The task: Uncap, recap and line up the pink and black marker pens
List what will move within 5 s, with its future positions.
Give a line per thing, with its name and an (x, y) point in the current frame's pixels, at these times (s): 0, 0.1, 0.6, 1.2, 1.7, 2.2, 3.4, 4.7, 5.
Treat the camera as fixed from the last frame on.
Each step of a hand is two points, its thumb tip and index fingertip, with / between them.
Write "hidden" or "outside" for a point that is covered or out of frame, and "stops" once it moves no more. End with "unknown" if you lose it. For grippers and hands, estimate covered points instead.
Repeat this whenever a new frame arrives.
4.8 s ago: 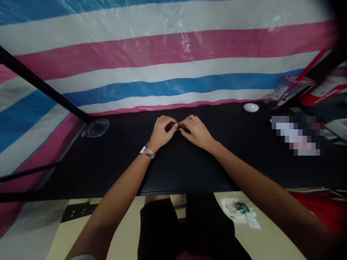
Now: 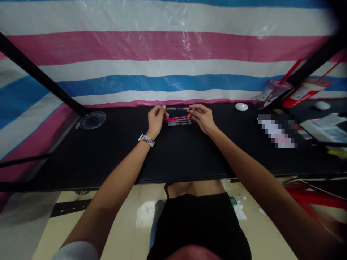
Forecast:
black marker pen: (179, 108) (181, 109) (186, 108) (190, 106) (192, 106) (192, 106) (182, 111) stops
left hand: (166, 105)/(166, 112) (166, 104)/(166, 113) (166, 109)/(167, 107) (165, 108)/(166, 105) (166, 107)/(166, 105) (166, 107)/(166, 105) (178, 114)/(170, 98) (176, 110)/(174, 109) (177, 111)/(175, 109)
right hand: (189, 111)/(190, 107) (190, 111)/(191, 108) (196, 107)/(197, 106) (200, 107)/(201, 105) (202, 106)/(203, 105) (203, 105)/(204, 105) (193, 111)/(193, 110) (200, 108)/(189, 107) (198, 109)/(193, 107)

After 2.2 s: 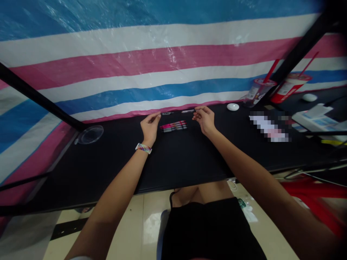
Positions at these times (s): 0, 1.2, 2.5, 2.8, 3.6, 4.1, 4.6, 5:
black marker pen: (185, 111) (176, 117) stops
left hand: (160, 115)/(160, 113) (172, 120)/(163, 106) (169, 117)/(168, 116) stops
right hand: (195, 110)/(196, 109) (187, 116)/(187, 115) (192, 113)/(183, 112) (190, 114)/(185, 112) (192, 110)/(186, 110) stops

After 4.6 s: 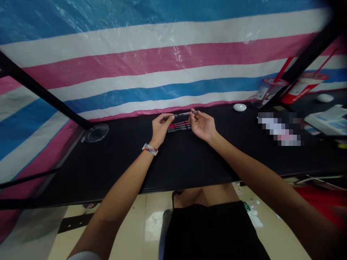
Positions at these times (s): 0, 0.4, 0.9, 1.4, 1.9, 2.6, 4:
black marker pen: (182, 114) (183, 115) (183, 115) (179, 118) (177, 121) (175, 125) (175, 125)
left hand: (175, 117)/(173, 116) (175, 117)/(174, 116) (176, 117)/(174, 117) (170, 119)/(172, 117) (169, 121)/(170, 121) (167, 116)/(165, 113) (169, 118)/(172, 121)
right hand: (196, 112)/(192, 109) (198, 111)/(191, 111) (197, 111)/(193, 111) (188, 117)/(185, 115) (187, 120)/(182, 120) (179, 123)/(182, 113) (181, 130)/(177, 130)

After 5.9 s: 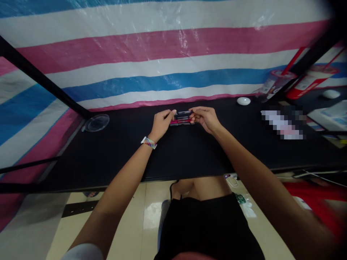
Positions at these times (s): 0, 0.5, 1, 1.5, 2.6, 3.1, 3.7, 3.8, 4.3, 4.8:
black marker pen: (183, 113) (183, 112) (186, 113) (185, 115) (183, 109) (182, 109) (182, 108) (184, 107) (191, 103) (193, 103)
marker pen cap: hidden hidden hidden hidden (177, 111) (175, 110) (171, 110) (173, 108) (170, 105) (168, 104)
left hand: (176, 110)/(173, 121) (177, 111)/(178, 113) (179, 116)/(181, 112) (179, 118)/(181, 118) (175, 109)/(174, 113) (174, 109)/(172, 112) (169, 103)/(166, 115) (170, 106)/(168, 110) (166, 106)/(165, 105) (164, 105)/(164, 103)
right hand: (191, 109)/(190, 111) (192, 112)/(190, 111) (193, 113)/(191, 111) (193, 115)/(191, 113) (193, 107)/(193, 107) (194, 108)/(192, 107) (194, 108)/(193, 107) (196, 107)/(195, 106) (201, 105)/(200, 103) (204, 104)/(203, 102)

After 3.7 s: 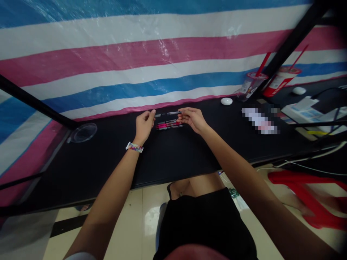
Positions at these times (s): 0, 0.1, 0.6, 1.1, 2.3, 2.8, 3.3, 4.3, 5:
black marker pen: (169, 113) (171, 112) (177, 108) (179, 107) (171, 113) (169, 114) (170, 113) stops
left hand: (155, 110)/(154, 121) (157, 111)/(155, 115) (153, 112)/(152, 111) (151, 111)/(151, 109) (162, 116)/(158, 114) (156, 111)/(157, 107) (164, 117)/(156, 105) (160, 115)/(160, 115) (161, 115)/(161, 115)
right hand: (180, 112)/(179, 111) (182, 111)/(181, 110) (187, 109)/(186, 107) (189, 107)/(188, 106) (182, 111)/(181, 110) (180, 112)/(180, 111) (180, 112)/(179, 111) (186, 107)/(177, 107) (186, 108)/(178, 106)

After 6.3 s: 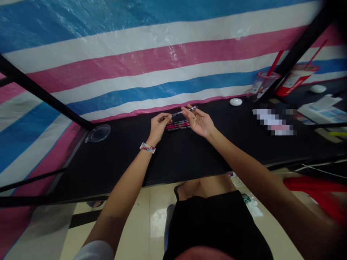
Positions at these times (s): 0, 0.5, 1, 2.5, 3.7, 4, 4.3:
black marker pen: (182, 111) (183, 111) (177, 113) (176, 121) stops
left hand: (172, 116)/(172, 116) (172, 116)/(173, 117) (169, 115)/(169, 113) (167, 121)/(168, 121) (167, 121)/(170, 121) (168, 121)/(171, 121) (174, 120)/(176, 122)
right hand: (193, 107)/(185, 105) (195, 105)/(186, 104) (185, 112)/(184, 109) (185, 119)/(182, 119) (179, 131)/(178, 130) stops

